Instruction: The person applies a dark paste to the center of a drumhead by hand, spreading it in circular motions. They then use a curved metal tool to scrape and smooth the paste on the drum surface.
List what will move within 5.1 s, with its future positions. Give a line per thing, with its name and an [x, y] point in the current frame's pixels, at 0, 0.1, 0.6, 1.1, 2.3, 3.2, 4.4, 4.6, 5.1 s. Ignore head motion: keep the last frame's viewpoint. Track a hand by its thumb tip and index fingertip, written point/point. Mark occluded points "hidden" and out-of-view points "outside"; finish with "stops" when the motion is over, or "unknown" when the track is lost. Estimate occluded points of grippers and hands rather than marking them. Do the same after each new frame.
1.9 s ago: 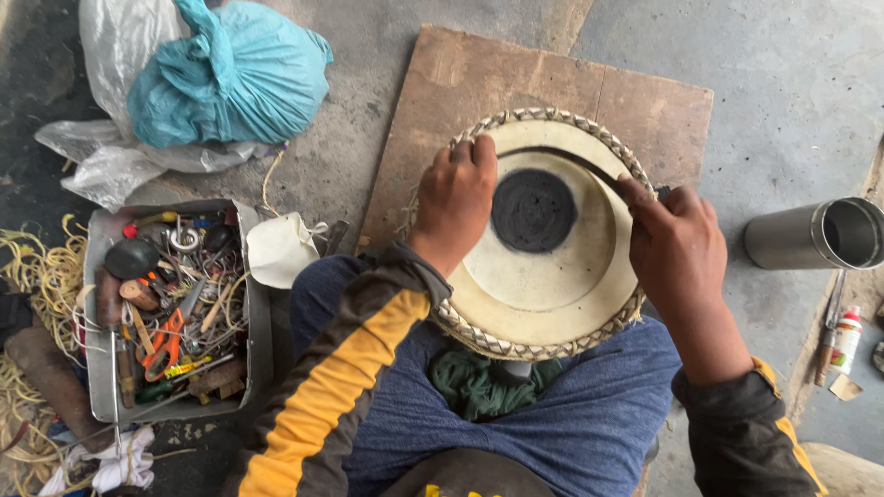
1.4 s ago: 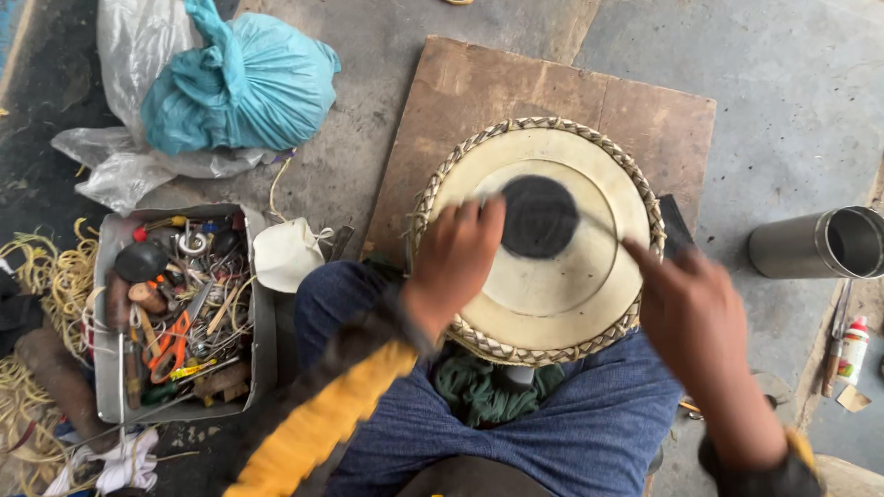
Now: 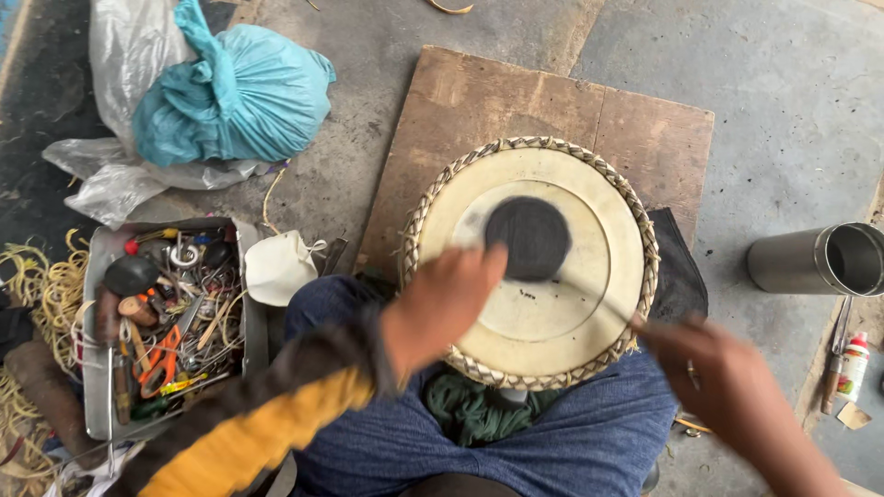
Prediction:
flexible metal scraper blade: [580, 290] [575, 299] [584, 300] [581, 301] [562, 187] [584, 188] [585, 319] [583, 200] [575, 201]
left hand: [485, 269]/[490, 257] [481, 277]/[488, 259] [492, 280]/[494, 274] [485, 290]/[493, 273] [465, 200]/[469, 194] [483, 191]/[488, 184] [486, 294]/[494, 275] [487, 207]/[491, 203] [480, 201]/[483, 194]
right hand: [650, 351]/[628, 316] [654, 366]/[625, 322] [671, 355]/[642, 313] [656, 345]/[630, 314] [645, 237]/[631, 219] [666, 251]/[649, 228] [668, 373]/[643, 349] [680, 270]/[664, 255] [662, 260]/[644, 238]

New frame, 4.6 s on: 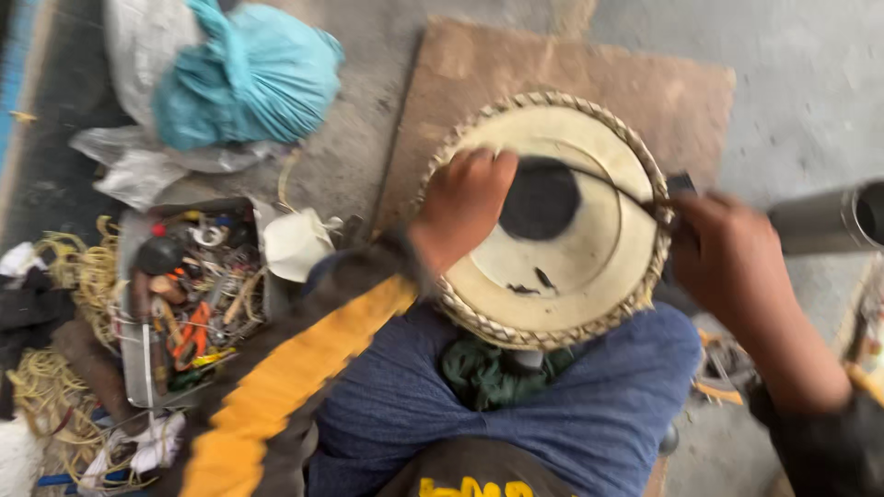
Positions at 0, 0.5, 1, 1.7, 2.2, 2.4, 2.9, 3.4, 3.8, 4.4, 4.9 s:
flexible metal scraper blade: [591, 174] [584, 176] [571, 171] [582, 265] [592, 251] [614, 175] [591, 311] [612, 210] [662, 251] [624, 227] [443, 177]
left hand: [497, 182]/[501, 179] [491, 178]/[493, 171] [477, 184]/[476, 178] [490, 278]/[496, 261] [507, 217]/[514, 200] [521, 169]/[526, 160] [476, 324]/[492, 307] [511, 325]/[508, 320] [541, 372]/[539, 371] [549, 347]/[545, 350] [435, 290]/[433, 286]
right hand: [688, 241]/[672, 228] [670, 233]/[652, 212] [651, 217]/[621, 193] [670, 282]/[642, 268] [668, 303]/[639, 285] [696, 255]/[670, 234] [711, 396]/[688, 362] [548, 346]/[549, 318] [570, 338]/[565, 333] [704, 284]/[695, 282] [674, 249]/[683, 252]

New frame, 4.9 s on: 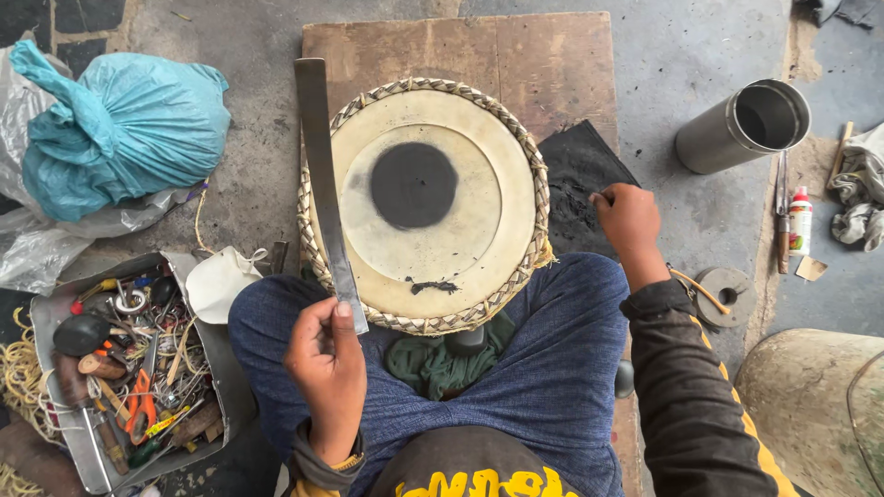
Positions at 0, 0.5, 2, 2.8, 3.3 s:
flexible metal scraper blade: [323, 191] [339, 174] [351, 156] [342, 149] [356, 149]
left hand: [345, 308]/[345, 304] [342, 286]/[343, 283] [350, 280]/[351, 277] stops
right hand: [593, 198]/[602, 198] [611, 204]/[618, 202] [617, 197]/[620, 191] [575, 232]/[575, 218] [428, 281]/[413, 266]

